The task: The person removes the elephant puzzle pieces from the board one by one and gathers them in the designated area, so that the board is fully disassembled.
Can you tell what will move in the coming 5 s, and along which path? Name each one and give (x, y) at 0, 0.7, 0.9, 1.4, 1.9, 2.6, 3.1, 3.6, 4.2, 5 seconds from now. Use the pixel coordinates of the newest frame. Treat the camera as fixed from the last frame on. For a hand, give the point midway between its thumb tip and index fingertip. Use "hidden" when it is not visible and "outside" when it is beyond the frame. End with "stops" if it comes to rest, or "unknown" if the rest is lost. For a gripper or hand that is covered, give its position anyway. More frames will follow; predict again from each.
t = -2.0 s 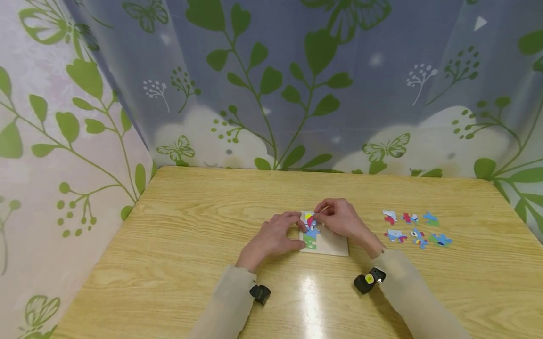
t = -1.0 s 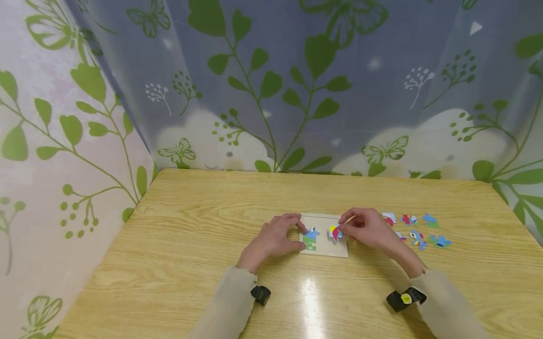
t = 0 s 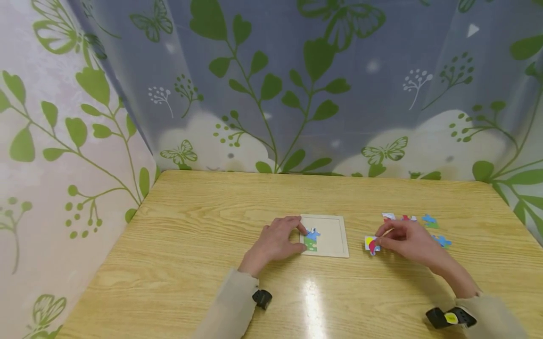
yellow and red puzzle piece: (372, 245) (390, 254) (395, 257) (400, 256) stops
right hand: (371, 235) (388, 245) (393, 248) (396, 248) (394, 245) (373, 234) (353, 232) (337, 229) (319, 227) (313, 230)

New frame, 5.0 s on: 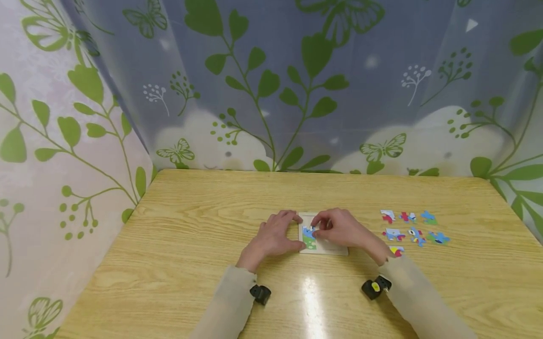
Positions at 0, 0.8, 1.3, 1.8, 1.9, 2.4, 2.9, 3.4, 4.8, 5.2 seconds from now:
blue puzzle piece with eye: (309, 233) (309, 232) (309, 232) (309, 231) (310, 230) (320, 231) (335, 235) (353, 236) (405, 252) (420, 257)
right hand: (311, 228) (312, 227) (312, 226) (312, 226) (312, 226) (323, 226) (338, 229) (354, 230) (402, 243) (418, 247)

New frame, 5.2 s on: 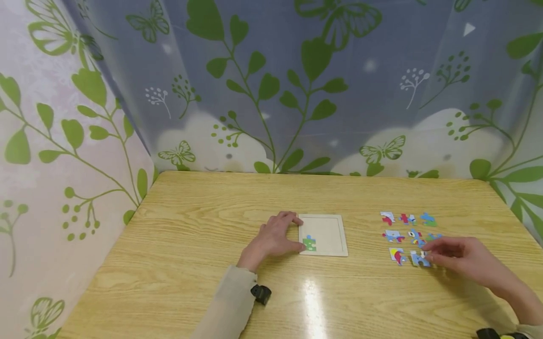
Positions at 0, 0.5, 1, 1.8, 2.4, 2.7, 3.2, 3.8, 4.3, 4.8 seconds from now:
right hand: (418, 249) (420, 249) (420, 247) (403, 239) (370, 233) (355, 231) (338, 232) (321, 234) (312, 237) (311, 239)

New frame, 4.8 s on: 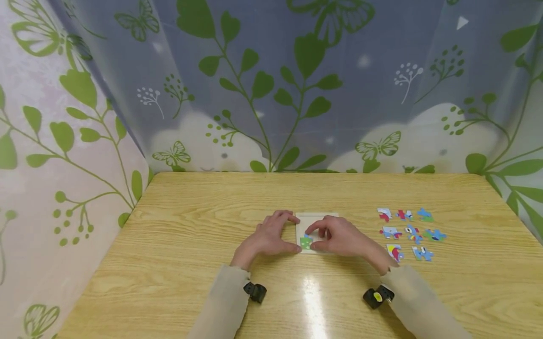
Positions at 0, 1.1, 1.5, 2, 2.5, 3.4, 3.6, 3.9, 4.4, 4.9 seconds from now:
green puzzle piece: (306, 242) (307, 241) (311, 240) (323, 240) (345, 241) (388, 242) (396, 243) (410, 245) (428, 250) (442, 254)
right hand: (308, 237) (308, 234) (312, 232) (324, 230) (344, 231) (385, 231) (395, 232) (407, 234) (424, 239) (435, 242)

